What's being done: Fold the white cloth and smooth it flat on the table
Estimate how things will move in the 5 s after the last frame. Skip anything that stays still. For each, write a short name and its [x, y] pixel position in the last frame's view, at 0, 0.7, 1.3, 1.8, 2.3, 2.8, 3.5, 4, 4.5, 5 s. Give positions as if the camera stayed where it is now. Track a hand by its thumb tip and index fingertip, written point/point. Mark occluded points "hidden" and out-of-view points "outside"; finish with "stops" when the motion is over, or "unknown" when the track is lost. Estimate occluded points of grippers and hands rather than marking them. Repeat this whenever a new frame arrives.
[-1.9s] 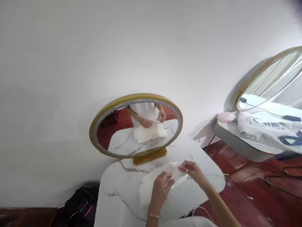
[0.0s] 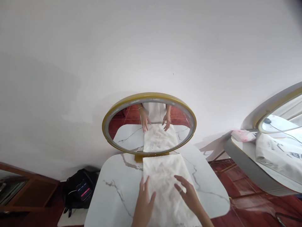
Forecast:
white cloth: [166, 192] [166, 183] [182, 176] [187, 169] [190, 174] [190, 172] [189, 180] [186, 179] [184, 178] [167, 189]
left hand: [153, 192]/[148, 178] [156, 175]/[155, 164] [173, 163]/[170, 154] [177, 150]/[174, 146] [184, 168]/[185, 159] [183, 163]/[184, 154] [185, 196]/[182, 185] unknown
right hand: [176, 184]/[174, 177] [168, 173]/[167, 163] [182, 164]/[179, 155] [180, 151]/[178, 145] [191, 173]/[190, 162] [193, 175]/[192, 164] [197, 187]/[197, 175] unknown

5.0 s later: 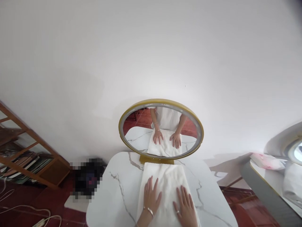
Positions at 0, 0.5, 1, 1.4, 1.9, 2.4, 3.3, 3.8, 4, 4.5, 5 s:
white cloth: [167, 197] [175, 199] [153, 199] [135, 197] [131, 191] [128, 180] [121, 205] [146, 198] [140, 197] [122, 201] [166, 209]
left hand: [159, 193]/[157, 180] [171, 189]/[169, 176] [149, 183]/[149, 172] [130, 180]/[131, 170] [126, 171]/[125, 163] [124, 162]/[123, 155] [111, 213]/[110, 198] [139, 188]/[139, 176] [133, 189]/[134, 177] [114, 198]/[113, 187] [151, 185]/[149, 178]
right hand: [174, 202]/[178, 189] [186, 210]/[183, 199] [163, 202]/[161, 190] [143, 203]/[143, 187] [139, 177]/[142, 166] [133, 165]/[137, 158] [124, 218]/[124, 197] [148, 198]/[149, 184] [143, 199]/[144, 184] [126, 209]/[126, 192] [178, 198]/[175, 192]

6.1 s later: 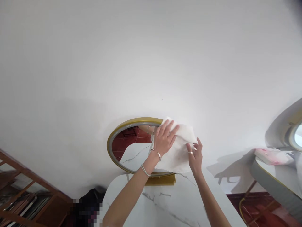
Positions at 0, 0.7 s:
white cloth: [176, 148] [143, 138]
left hand: [176, 135]/[179, 126] [116, 132]/[118, 125]
right hand: [188, 145]/[197, 139] [148, 133]/[147, 123]

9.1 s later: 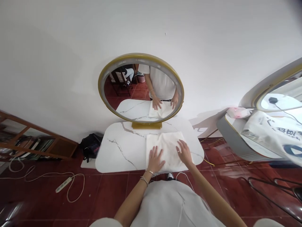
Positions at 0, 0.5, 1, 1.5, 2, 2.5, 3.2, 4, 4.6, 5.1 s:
white cloth: [167, 151] [177, 152] [177, 142] [175, 143] [174, 144] [173, 143] [184, 145] [181, 137] [179, 149] [166, 153]
left hand: [165, 161]/[163, 150] [169, 147]/[166, 138] [168, 132]/[166, 125] [164, 133]/[167, 131] [156, 130]/[156, 130] [165, 131]/[163, 125] [177, 131]/[177, 124] [175, 125]/[178, 121] [172, 162]/[171, 151] [157, 147]/[157, 138]
right hand: [177, 148]/[178, 140] [176, 151]/[177, 142] [176, 133]/[177, 127] [175, 136]/[176, 129] [170, 129]/[170, 124] [167, 129]/[168, 124] [181, 131]/[182, 125] [180, 130]/[180, 124] [180, 154]/[182, 145] [166, 142]/[168, 134]

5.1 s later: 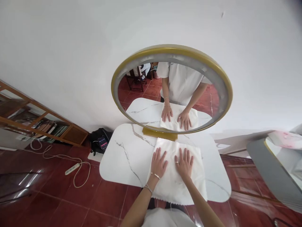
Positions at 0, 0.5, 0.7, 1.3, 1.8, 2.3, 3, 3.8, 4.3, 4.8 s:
white cloth: [177, 172] [133, 164] [138, 164] [139, 160] [137, 151] [135, 146] [122, 164] [159, 171] [157, 172] [177, 148]
left hand: [167, 160]/[168, 151] [126, 156]/[126, 148] [132, 154]/[134, 145] [138, 147]/[139, 139] [137, 140]/[136, 133] [138, 135]/[141, 129] [118, 155]/[119, 147] [158, 154]/[161, 148] [157, 146]/[156, 146] [160, 116]/[160, 113]
right hand: [178, 157]/[182, 148] [136, 152]/[139, 144] [141, 151]/[144, 144] [148, 147]/[147, 146] [136, 141]/[133, 138] [138, 136]/[139, 129] [124, 152]/[125, 145] [180, 165]/[181, 162] [179, 168]/[175, 162] [216, 154]/[210, 149]

